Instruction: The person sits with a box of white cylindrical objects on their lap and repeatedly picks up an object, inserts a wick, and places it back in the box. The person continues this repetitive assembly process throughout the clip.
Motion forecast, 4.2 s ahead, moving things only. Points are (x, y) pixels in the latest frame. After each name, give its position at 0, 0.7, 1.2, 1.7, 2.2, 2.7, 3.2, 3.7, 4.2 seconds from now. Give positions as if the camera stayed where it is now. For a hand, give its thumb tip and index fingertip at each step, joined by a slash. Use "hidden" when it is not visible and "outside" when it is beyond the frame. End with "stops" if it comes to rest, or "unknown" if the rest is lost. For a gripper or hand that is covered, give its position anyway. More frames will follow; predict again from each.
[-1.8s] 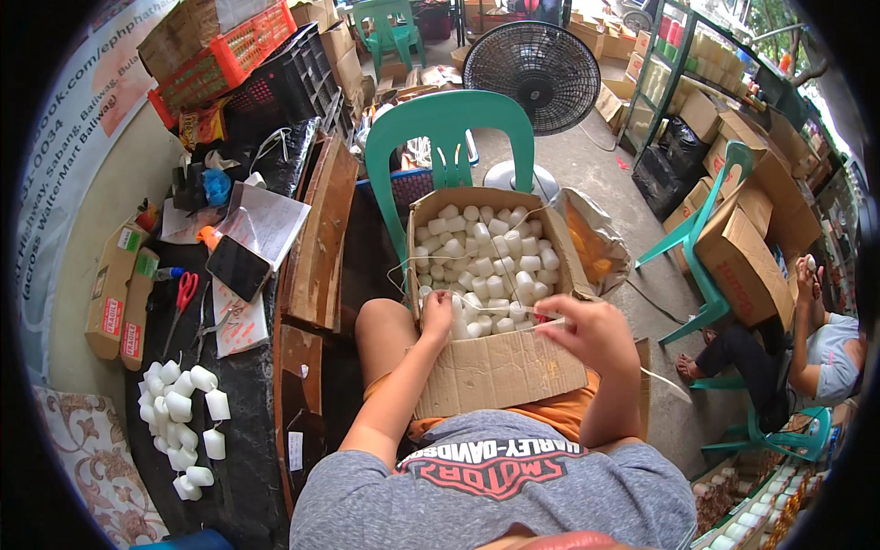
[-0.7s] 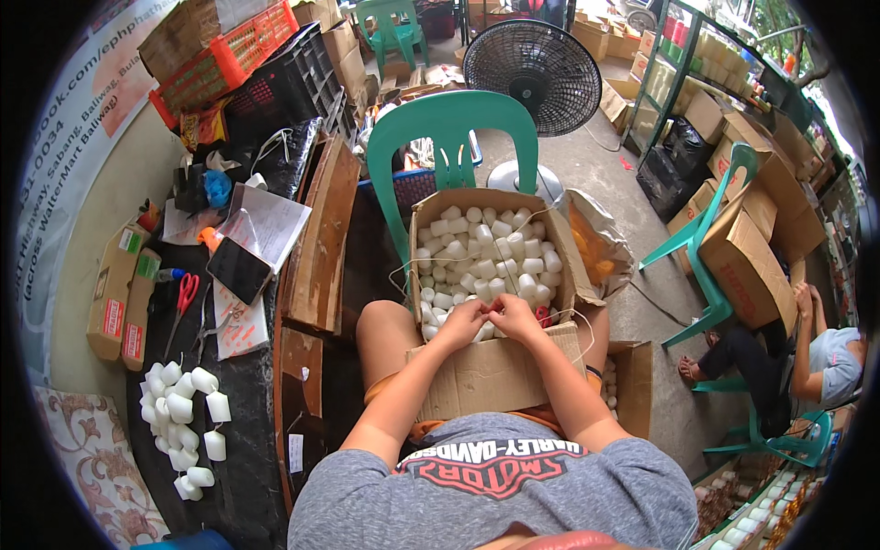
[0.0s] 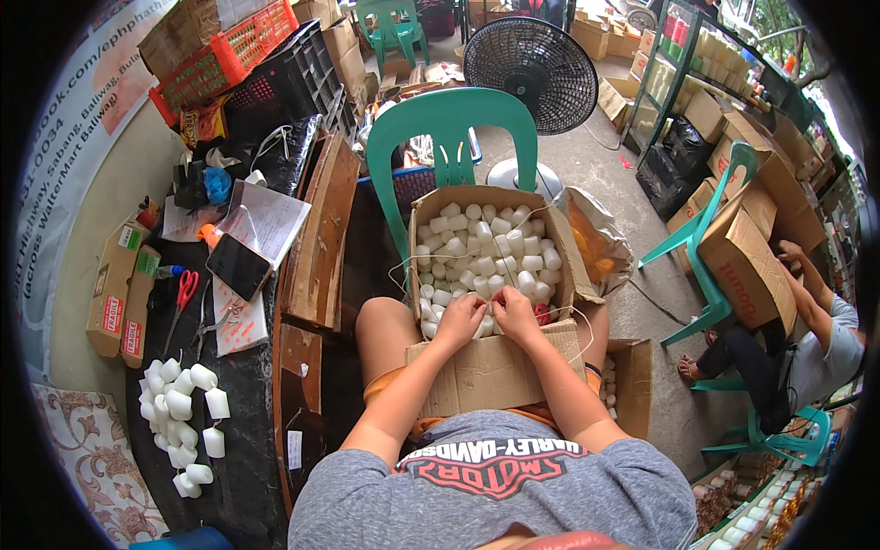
long cream wick string: (571, 311) (572, 310) (571, 310) (535, 270) (511, 314) (502, 382) (502, 387) (528, 387) (482, 377)
left hand: (484, 307)/(481, 304) (485, 308)/(480, 305) (475, 301)/(471, 299) (497, 308)/(497, 311) (503, 329)/(500, 332) (477, 406)/(471, 405) (471, 411)/(467, 409) (491, 366)/(494, 364) (484, 281)/(475, 260)
right hand: (495, 302)/(498, 299) (502, 296)/(503, 293) (484, 312)/(490, 300) (508, 279)/(496, 281) (520, 275)/(502, 276) (568, 266)/(558, 263) (587, 260)/(577, 255) (564, 265)/(553, 269) (507, 292)/(505, 290)

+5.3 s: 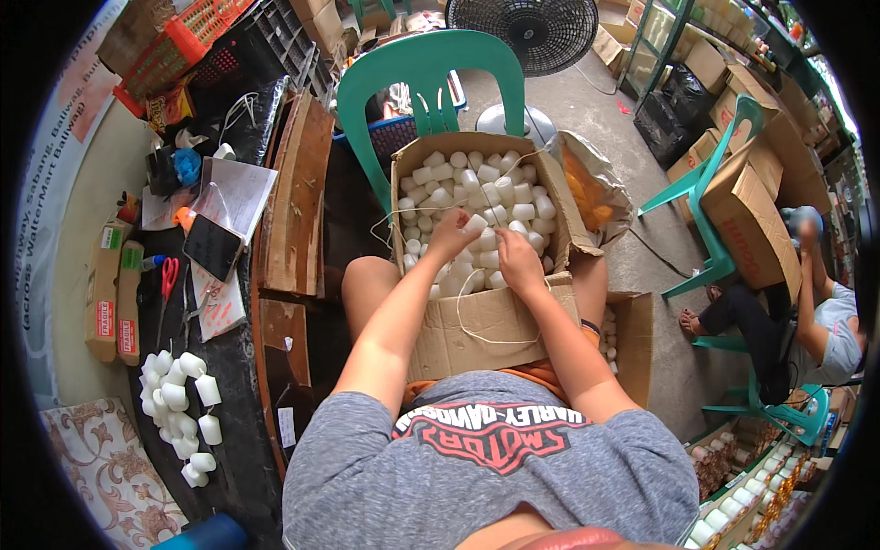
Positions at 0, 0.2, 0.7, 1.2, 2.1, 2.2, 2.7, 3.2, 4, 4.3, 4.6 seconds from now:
white cylindrical candle: (474, 225) (461, 218) (460, 236) (463, 237) (466, 240) (463, 240) (465, 240) (456, 238) (462, 239) stops
left hand: (473, 231)/(467, 217) (450, 216)/(463, 213) (444, 232)/(464, 230) (449, 235)/(457, 229) (455, 238)/(460, 228) (453, 237)/(458, 227) (456, 239)/(457, 229) (448, 235)/(447, 233) (452, 237)/(452, 233) stops
right hand: (503, 240)/(499, 231) (498, 238)/(497, 232) (477, 248)/(480, 243) (479, 249)/(481, 243) (478, 248)/(485, 241) (476, 249)/(483, 239) (479, 250)/(481, 247) stops

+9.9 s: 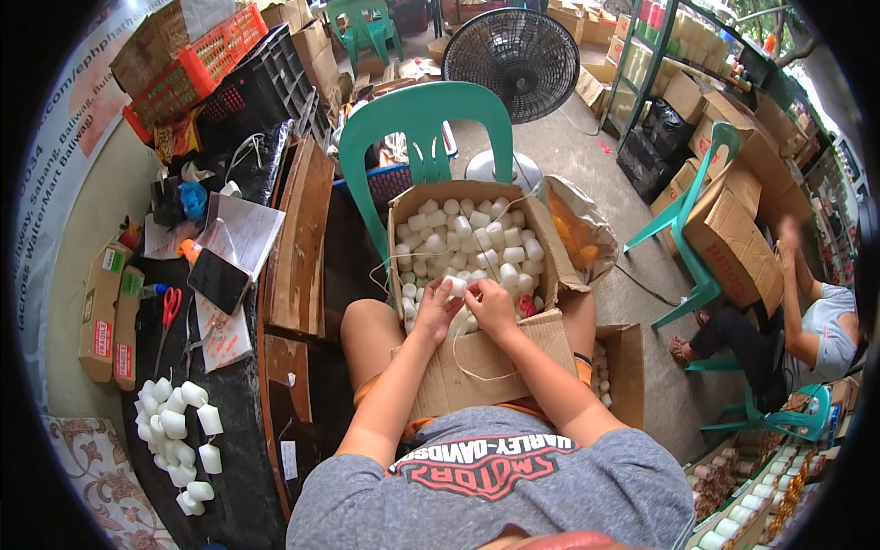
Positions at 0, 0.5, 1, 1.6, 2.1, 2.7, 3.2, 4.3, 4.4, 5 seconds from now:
white cylindrical candle: (454, 286) (427, 287) (437, 287) (436, 283) (431, 284) (425, 285) (427, 286) (470, 296) (470, 296) (420, 296)
thin metal needle rod: (483, 253) (483, 253) (483, 251) (490, 253) (466, 319) (472, 320) (472, 320) (478, 305) (477, 305) (501, 328)
left hand: (446, 280)/(445, 279) (414, 280)/(429, 282) (422, 278)/(440, 285) (420, 277)/(437, 280) (416, 282)/(432, 281) (411, 283)/(431, 284) (414, 280)/(430, 283) (460, 284)/(471, 287) (461, 284)/(473, 287) (404, 288)/(421, 290)
right hand: (468, 291)/(473, 290) (475, 283)/(480, 285) (483, 275)/(490, 267) (494, 271)/(498, 266) (495, 344)/(482, 326) (505, 349)/(491, 332) (506, 349)/(493, 332) (479, 316)/(484, 305) (480, 315)/(485, 303) (527, 354)/(524, 342)

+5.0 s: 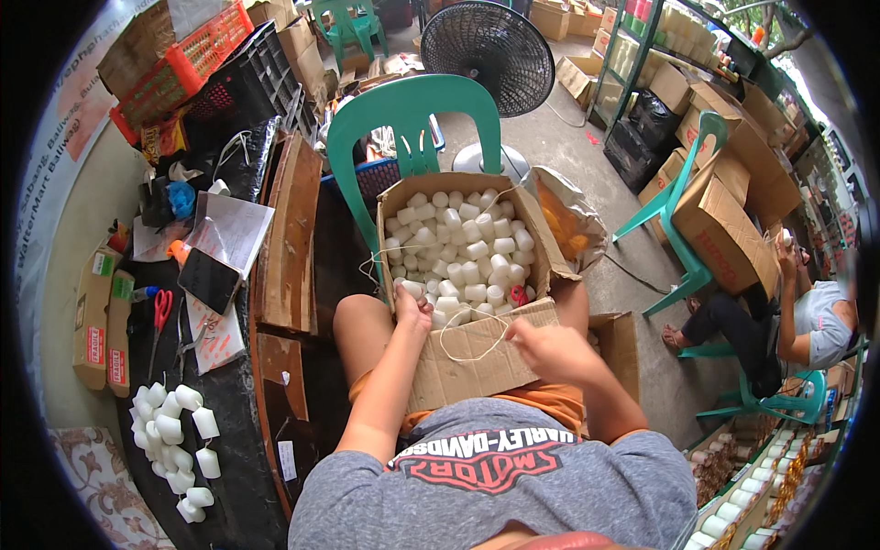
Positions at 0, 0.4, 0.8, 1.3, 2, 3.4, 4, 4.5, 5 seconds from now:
white cylindrical candle: (411, 290) (418, 284) (428, 277) (419, 278) (429, 274) (437, 273) (432, 274) (436, 272) (442, 273)
left hand: (396, 282)/(413, 284) (407, 274)/(420, 278) (414, 269)/(439, 272) (405, 273)/(417, 269) (413, 269)/(436, 268) (428, 269)/(430, 268) (423, 269)/(426, 269) (427, 268)/(433, 269) (434, 269)/(435, 269)
right hand: (522, 343)/(518, 331) (506, 260)/(510, 243) (433, 307)/(446, 296) (448, 291)/(453, 288) (450, 287)/(454, 282) stops

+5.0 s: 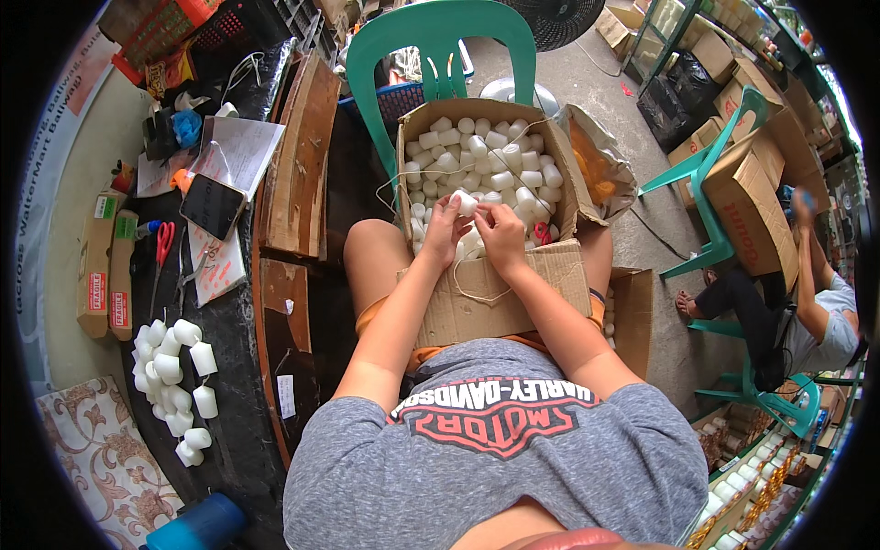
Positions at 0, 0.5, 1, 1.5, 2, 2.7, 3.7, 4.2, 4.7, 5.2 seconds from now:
long cream wick string: (462, 293) (463, 293) (462, 293) (461, 292) (462, 293) (462, 293) (461, 290) (459, 288) (494, 259) (494, 190)
white cylindrical candle: (463, 202) (466, 205) (467, 206) (460, 206) (464, 206) (468, 208) (458, 199) (436, 199) (436, 199) (444, 200)
left hand: (455, 197)/(456, 197) (460, 199)/(458, 197) (463, 201)/(457, 199) (451, 198)/(450, 200) (457, 199)/(455, 200) (462, 200)/(459, 203) (450, 199)/(458, 196) (427, 197)/(438, 194) (428, 198)/(437, 195) (436, 199)/(444, 195)
right hand: (478, 215)/(481, 207) (480, 214)/(482, 213) (479, 218)/(483, 216) (473, 220)/(478, 213) (477, 216)/(481, 217) (481, 216)/(485, 212) (470, 203)/(479, 195) (480, 235)/(480, 225) (529, 185)/(529, 183) (487, 219)/(487, 182)

